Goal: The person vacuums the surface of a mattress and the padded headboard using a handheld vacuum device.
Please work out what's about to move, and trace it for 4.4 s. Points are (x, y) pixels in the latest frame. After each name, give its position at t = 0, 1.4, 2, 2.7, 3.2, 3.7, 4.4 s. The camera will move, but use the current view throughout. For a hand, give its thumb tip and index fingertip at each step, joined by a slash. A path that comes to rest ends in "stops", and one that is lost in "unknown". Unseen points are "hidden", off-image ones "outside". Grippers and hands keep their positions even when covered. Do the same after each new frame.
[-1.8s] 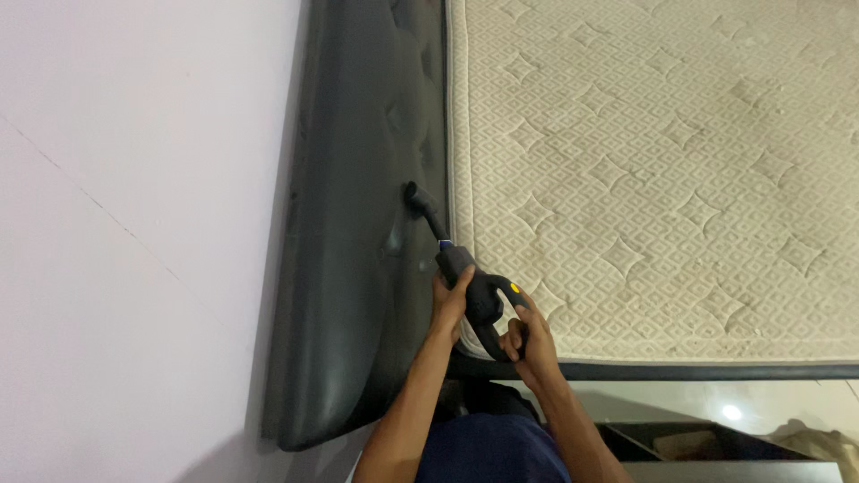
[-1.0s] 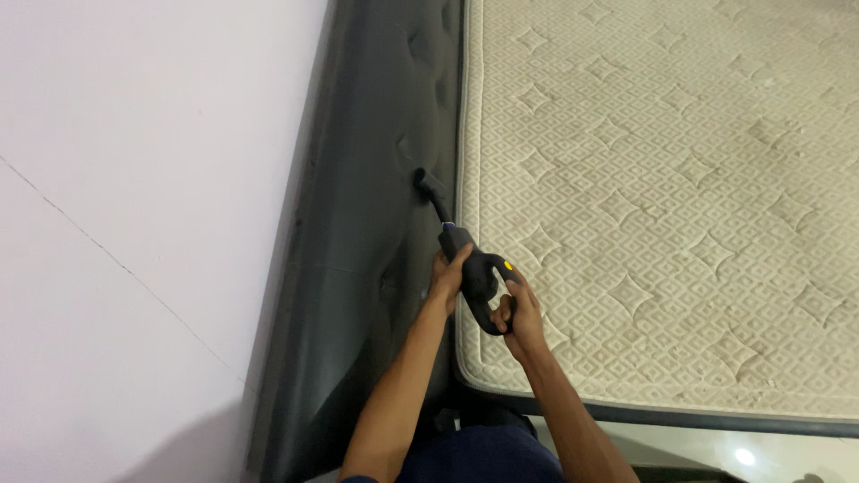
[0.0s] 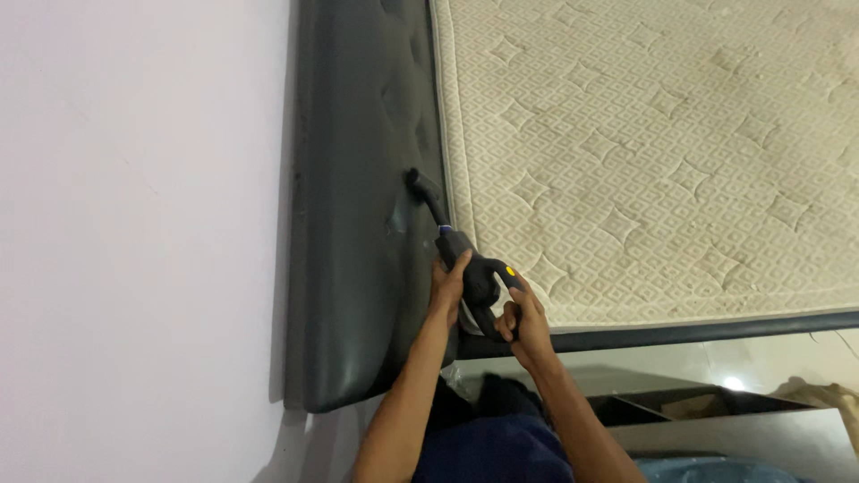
black handheld vacuum with yellow button: (462, 256) (480, 304) (469, 279) (485, 335) (475, 303) (472, 282) (483, 330)
left hand: (467, 253)/(455, 246) (484, 302)/(468, 292) (472, 278)/(470, 271) (491, 334)/(475, 319) (481, 302)/(481, 295) (475, 279)/(474, 272) (490, 329)/(483, 315)
right hand: (515, 290)/(506, 269) (539, 347)/(531, 316) (521, 321)/(516, 291) (548, 382)/(538, 347) (531, 346)/(525, 316) (524, 324)/(519, 295) (542, 377)/(534, 345)

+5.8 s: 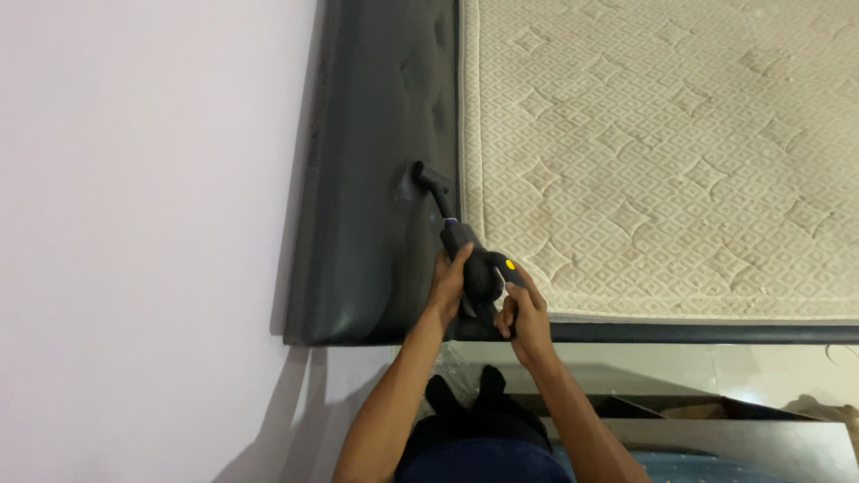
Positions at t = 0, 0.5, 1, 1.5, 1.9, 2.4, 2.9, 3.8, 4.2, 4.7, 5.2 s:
black handheld vacuum with yellow button: (466, 247) (470, 299) (464, 282) (461, 239) (468, 264) (466, 304) (449, 250) (453, 286) (457, 238) (459, 194) (445, 178)
left hand: (469, 243)/(469, 240) (473, 298)/(469, 289) (466, 281)/(466, 277) (463, 237)/(465, 236) (470, 262)/(465, 256) (470, 304)/(452, 295) (452, 249)/(455, 244) (456, 287)/(440, 279) (461, 233)/(453, 234) (461, 191)/(459, 196) (441, 177)/(445, 185)
right hand: (510, 286)/(510, 263) (520, 351)/(519, 317) (511, 333)/(511, 302) (505, 281)/(506, 256) (515, 310)/(515, 282) (517, 362)/(516, 327) (487, 304)/(492, 276) (498, 339)/(499, 312) (499, 271)/(498, 253) (498, 215)/(495, 205) (469, 188)/(473, 179)

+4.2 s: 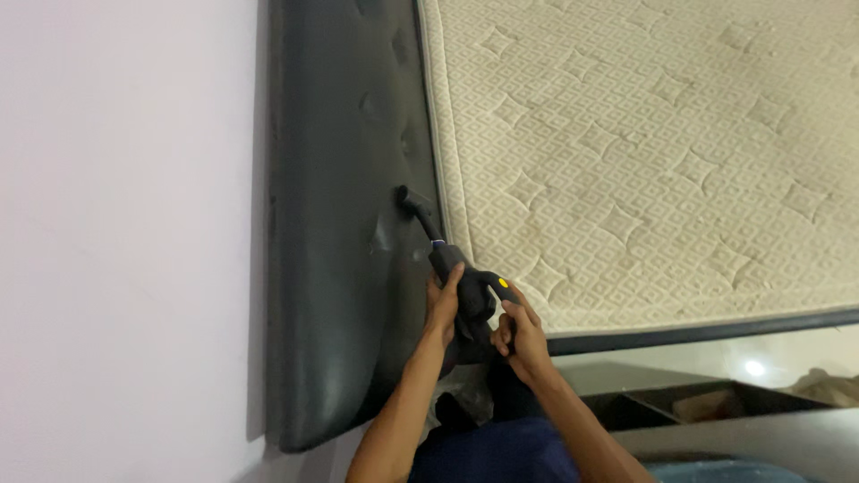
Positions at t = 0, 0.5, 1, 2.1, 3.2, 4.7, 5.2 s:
black handheld vacuum with yellow button: (456, 268) (452, 216) (434, 197) (460, 279) (449, 218) (455, 198) (450, 181)
left hand: (460, 264)/(451, 260) (453, 212)/(451, 214) (430, 195)/(434, 201) (463, 274)/(450, 276) (415, 189)/(407, 168) (417, 194)/(413, 173) (403, 195)/(398, 177)
right hand: (506, 305)/(501, 280) (497, 238)/(492, 224) (462, 209)/(464, 197) (504, 309)/(501, 289) (489, 232)/(485, 223) (456, 230)/(471, 223) (447, 211)/(465, 201)

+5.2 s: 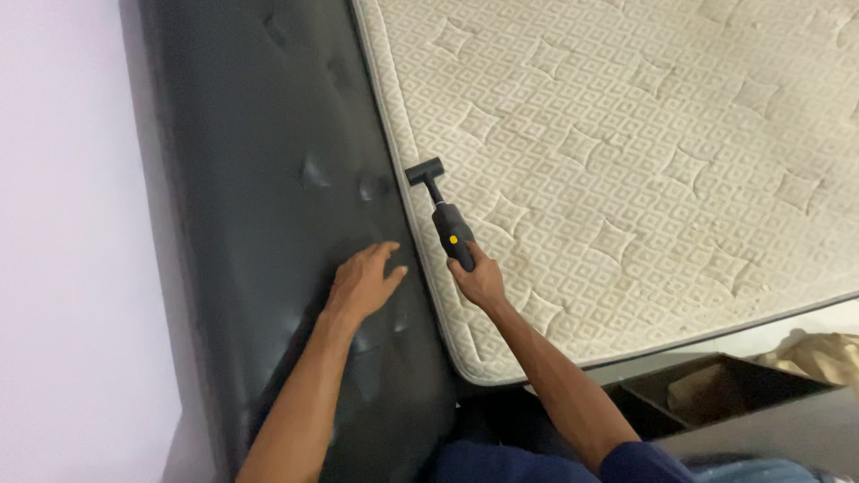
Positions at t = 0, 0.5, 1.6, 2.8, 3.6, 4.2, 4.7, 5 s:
black handheld vacuum with yellow button: (448, 223) (484, 290) (470, 239) (522, 329) (551, 296) (539, 229) (557, 268) (572, 308)
left hand: (404, 268)/(393, 243) (484, 327)/(478, 292) (473, 267)/(476, 242) (520, 354)/(526, 330) (549, 324)/(557, 299) (532, 257)/(540, 233) (550, 297)/(558, 272) (566, 333)/(573, 309)
right hand: (451, 261)/(467, 242) (486, 330)/(500, 312) (475, 282)/(486, 263) (525, 381)/(540, 352) (562, 335)/(565, 332) (545, 265)/(554, 266) (567, 310)/(575, 305) (583, 352)/(590, 346)

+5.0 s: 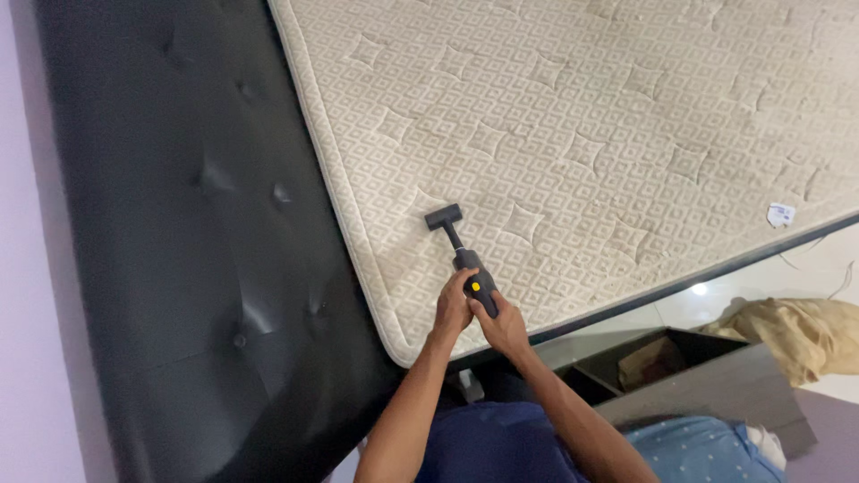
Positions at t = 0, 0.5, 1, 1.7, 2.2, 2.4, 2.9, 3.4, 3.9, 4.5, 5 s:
black handheld vacuum with yellow button: (468, 266) (479, 275) (458, 210) (464, 197) (489, 259) (493, 285) (499, 280) (504, 207) (501, 174) (524, 237) (535, 268)
left hand: (471, 292)/(473, 269) (485, 303)/(487, 280) (460, 238)/(462, 218) (465, 222)/(468, 201) (487, 288)/(493, 265) (493, 315)/(499, 291) (499, 310)/(504, 286) (504, 236)/(507, 212) (500, 203)/(502, 178) (524, 264)/(526, 241) (535, 302)/(540, 274)
right hand: (472, 299)/(486, 297) (487, 312)/(496, 314) (462, 240)/(471, 245) (470, 225)/(487, 219) (490, 293)/(510, 286) (497, 327)/(508, 328) (499, 321)/(512, 321) (510, 237)/(520, 243) (506, 203)/(516, 206) (530, 272)/(541, 273) (544, 307)/(554, 309)

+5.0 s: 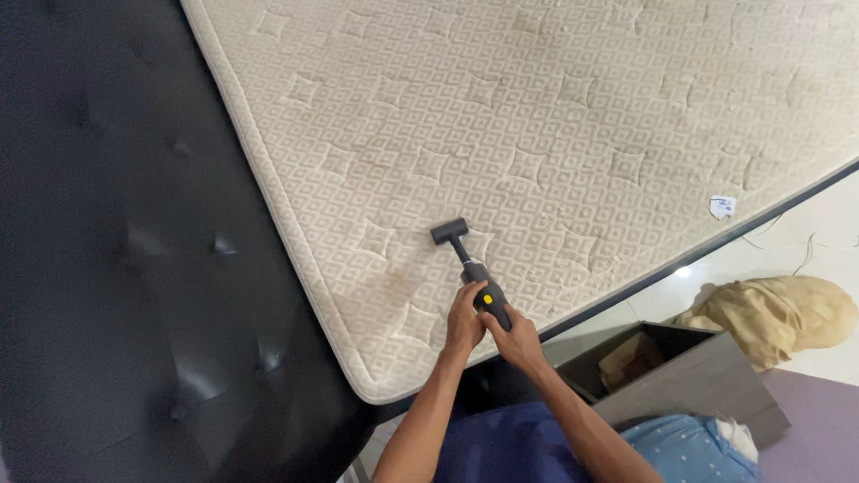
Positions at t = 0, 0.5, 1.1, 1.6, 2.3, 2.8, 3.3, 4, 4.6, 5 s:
black handheld vacuum with yellow button: (476, 276) (479, 252) (461, 196) (481, 229) (514, 287) (496, 251) (474, 192) (512, 233) (550, 288) (546, 277)
left hand: (482, 309)/(483, 282) (487, 279)/(485, 257) (467, 222)/(465, 199) (487, 257)/(484, 233) (520, 319)/(521, 293) (500, 279)/(499, 256) (478, 220)/(477, 196) (516, 260)/(515, 236) (555, 318)/(554, 292) (549, 306)/(550, 282)
right hand: (484, 314)/(498, 315) (488, 290)/(502, 287) (473, 222)/(485, 223) (490, 261)/(502, 261) (528, 326)/(539, 326) (506, 286)/(518, 285) (484, 218)/(497, 225) (523, 264)/(539, 256) (564, 328)/(572, 329) (557, 317)/(566, 313)

